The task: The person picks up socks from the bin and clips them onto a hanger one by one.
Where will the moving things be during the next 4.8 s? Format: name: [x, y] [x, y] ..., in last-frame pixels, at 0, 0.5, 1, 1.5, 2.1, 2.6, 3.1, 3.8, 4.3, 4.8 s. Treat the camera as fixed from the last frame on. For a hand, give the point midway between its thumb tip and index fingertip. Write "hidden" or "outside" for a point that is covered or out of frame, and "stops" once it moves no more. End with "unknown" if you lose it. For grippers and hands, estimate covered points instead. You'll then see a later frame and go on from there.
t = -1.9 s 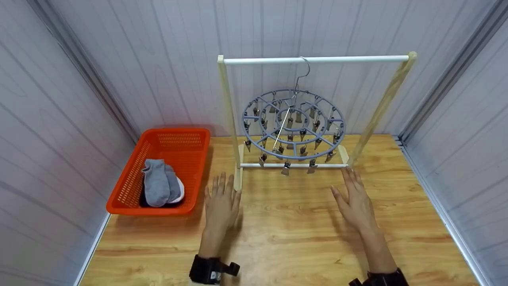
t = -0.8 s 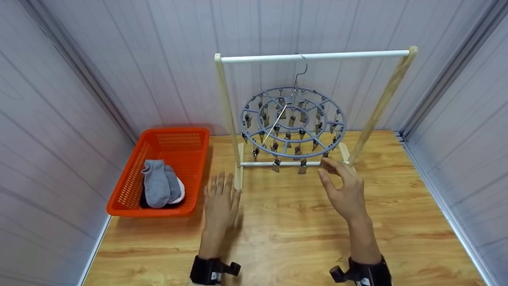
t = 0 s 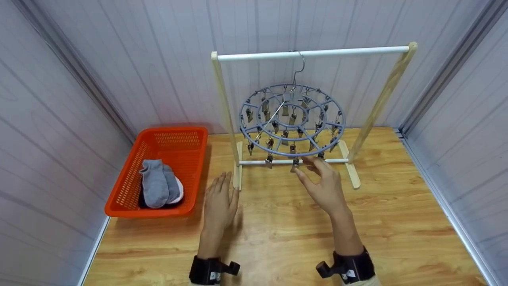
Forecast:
left hand: [231, 179] [233, 181] [233, 182] [232, 182] [228, 180] [186, 152] [137, 167] [136, 174] [142, 172] [149, 162]
right hand: [295, 163] [284, 162] [288, 162] [288, 163] [289, 168] stops

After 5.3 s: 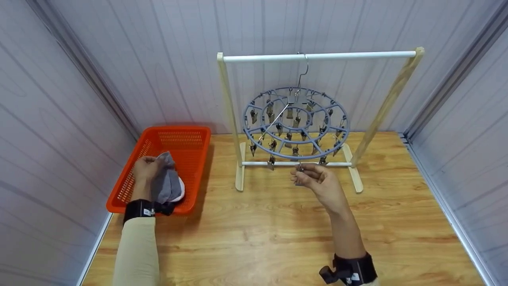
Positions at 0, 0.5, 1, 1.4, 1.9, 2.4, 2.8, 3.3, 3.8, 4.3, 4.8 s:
gray ankle sock: [163, 176] [170, 171] [189, 149] [206, 158] [240, 180] [258, 187] [272, 194] [280, 200] [283, 199] [285, 199] [287, 198]
left hand: [159, 158] [169, 148] [180, 129] [190, 132] [227, 161] [252, 173] [267, 180] [277, 184] [279, 184] stops

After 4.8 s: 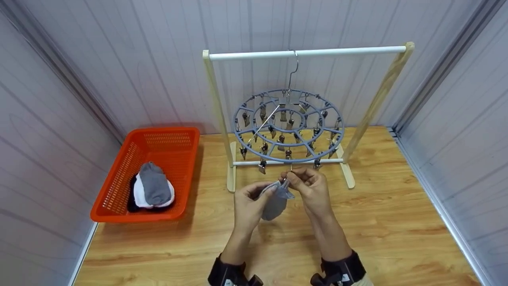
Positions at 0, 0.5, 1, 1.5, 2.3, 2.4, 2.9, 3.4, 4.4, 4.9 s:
gray ankle sock: [275, 201] [274, 201] [273, 203] [274, 202] [266, 202] [265, 201] [268, 201] [267, 201] [268, 182] [268, 182]
left hand: [272, 184] [271, 183] [269, 182] [269, 182] [261, 181] [261, 181] [262, 181] [262, 181] [246, 175] [234, 171]
right hand: [285, 173] [281, 175] [278, 174] [278, 171] [321, 158] [320, 157] [304, 161] [297, 163] stops

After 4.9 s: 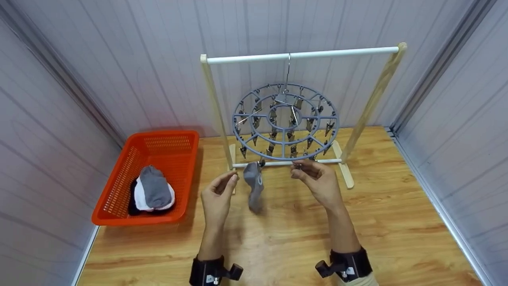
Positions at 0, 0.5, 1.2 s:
left hand: [232, 173] [189, 156] unknown

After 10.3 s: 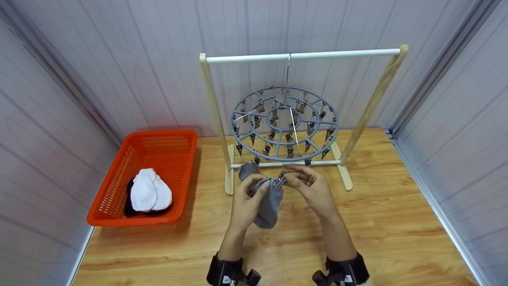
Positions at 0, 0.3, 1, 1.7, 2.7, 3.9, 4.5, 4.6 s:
gray ankle sock: [268, 204] [263, 203] [262, 204] [261, 204] [262, 201] [271, 191] stops
left hand: [267, 180] [262, 178] [259, 179] [259, 179] [260, 181] [257, 187] [206, 173] [191, 167]
right hand: [284, 171] [308, 163] [306, 161] [294, 168] stops

